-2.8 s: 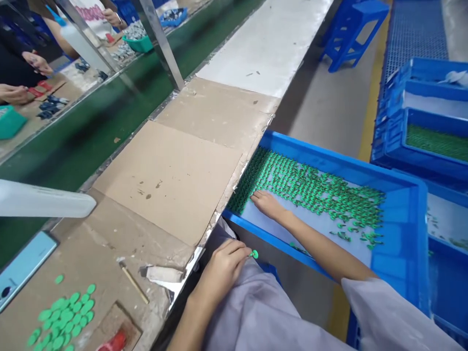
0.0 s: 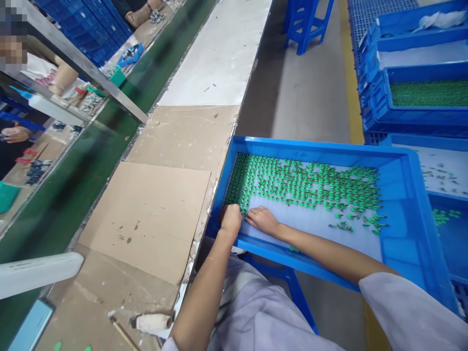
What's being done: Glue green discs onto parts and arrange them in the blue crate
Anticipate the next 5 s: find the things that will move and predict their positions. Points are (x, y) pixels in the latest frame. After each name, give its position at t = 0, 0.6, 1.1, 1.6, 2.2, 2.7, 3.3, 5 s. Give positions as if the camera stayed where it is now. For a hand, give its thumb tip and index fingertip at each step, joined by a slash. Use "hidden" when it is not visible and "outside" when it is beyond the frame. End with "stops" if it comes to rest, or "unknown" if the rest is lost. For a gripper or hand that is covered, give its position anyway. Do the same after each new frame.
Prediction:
green disc part: hidden hidden hidden hidden hidden hidden outside (244, 234)
left hand: (239, 212)/(239, 214) (240, 212)/(240, 213) (218, 313)/(223, 320) unknown
right hand: (246, 218)/(249, 219) (246, 216)/(248, 217) (249, 215)/(255, 222) outside outside outside outside (238, 232)/(243, 228)

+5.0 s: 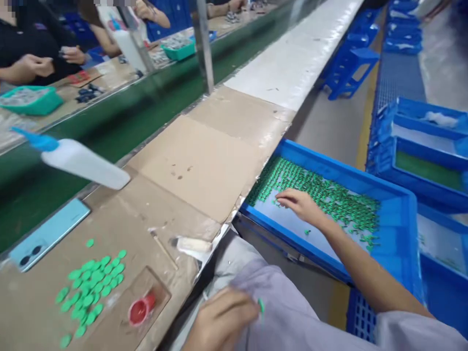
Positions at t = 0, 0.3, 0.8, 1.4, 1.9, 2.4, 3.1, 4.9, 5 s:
green disc parts bunch: (261, 305) (273, 244) (265, 199) (263, 200) (261, 200) (255, 199) hidden hidden hidden
green disc part: (278, 203) (261, 201) hidden hidden hidden hidden hidden hidden hidden
left hand: (250, 325)/(264, 320) (265, 247)/(275, 249) (262, 208)/(266, 209) (264, 200)/(266, 203) (258, 202)/(258, 202) (254, 192)/(254, 194) (254, 205)/(250, 203) unknown
right hand: (277, 198)/(275, 200) (260, 203)/(257, 205) (265, 199)/(260, 200) (265, 212)/(265, 210) (260, 211)/(260, 210) (258, 212)/(253, 206) (261, 213)/(254, 210) (260, 209)/(259, 209) (260, 209)/(259, 209)

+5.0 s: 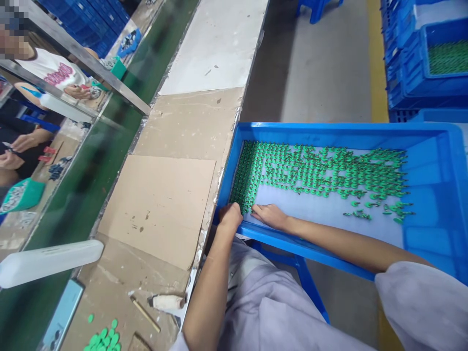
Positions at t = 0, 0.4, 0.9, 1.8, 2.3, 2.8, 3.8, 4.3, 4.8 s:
green disc part: hidden hidden hidden outside outside outside outside outside (254, 208)
left hand: (238, 215)/(238, 214) (242, 215)/(240, 221) (258, 272)/(262, 280) (242, 322)/(249, 331) outside outside outside outside outside
right hand: (252, 215)/(253, 212) (251, 222)/(252, 220) (251, 224)/(247, 222) (258, 219)/(254, 218) unknown

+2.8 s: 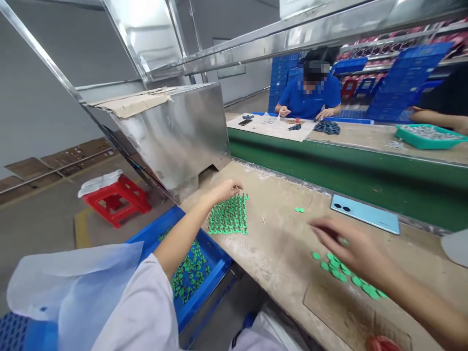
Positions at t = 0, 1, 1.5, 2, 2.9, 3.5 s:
green disc part: (302, 211) (260, 191) (312, 199) hidden hidden hidden
left hand: (238, 191)/(243, 191) (240, 201)/(246, 204) (244, 195)/(247, 199) unknown
right hand: (306, 227)/(298, 224) (260, 188)/(256, 190) (316, 192)/(312, 194) unknown

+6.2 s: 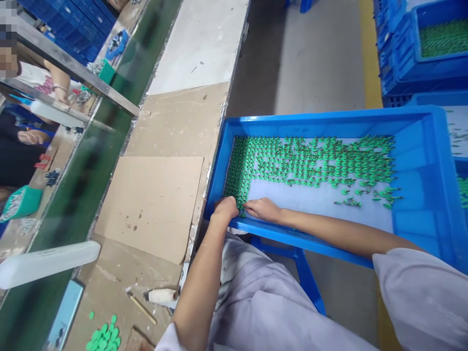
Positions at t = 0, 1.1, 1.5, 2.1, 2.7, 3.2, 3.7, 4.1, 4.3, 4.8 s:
right hand: (246, 210)/(245, 210) (247, 220)/(242, 219) (246, 218)/(242, 216) (246, 218)/(244, 217) (247, 218)/(247, 214) (248, 217)/(251, 218) (249, 217)/(250, 219) (264, 158)/(263, 160) (260, 161)/(260, 162) (256, 162)/(259, 166)

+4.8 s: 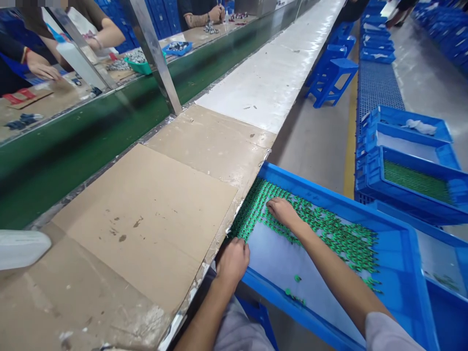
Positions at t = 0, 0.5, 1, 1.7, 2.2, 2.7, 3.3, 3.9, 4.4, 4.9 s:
right hand: (268, 206)/(268, 210) (269, 211)/(268, 212) (264, 210)/(265, 213) (275, 209)/(272, 212) (279, 209)/(278, 212) (275, 207)/(275, 208) (274, 206)/(272, 207) (274, 208)/(274, 209) (271, 210)/(271, 211) (274, 207)/(272, 208)

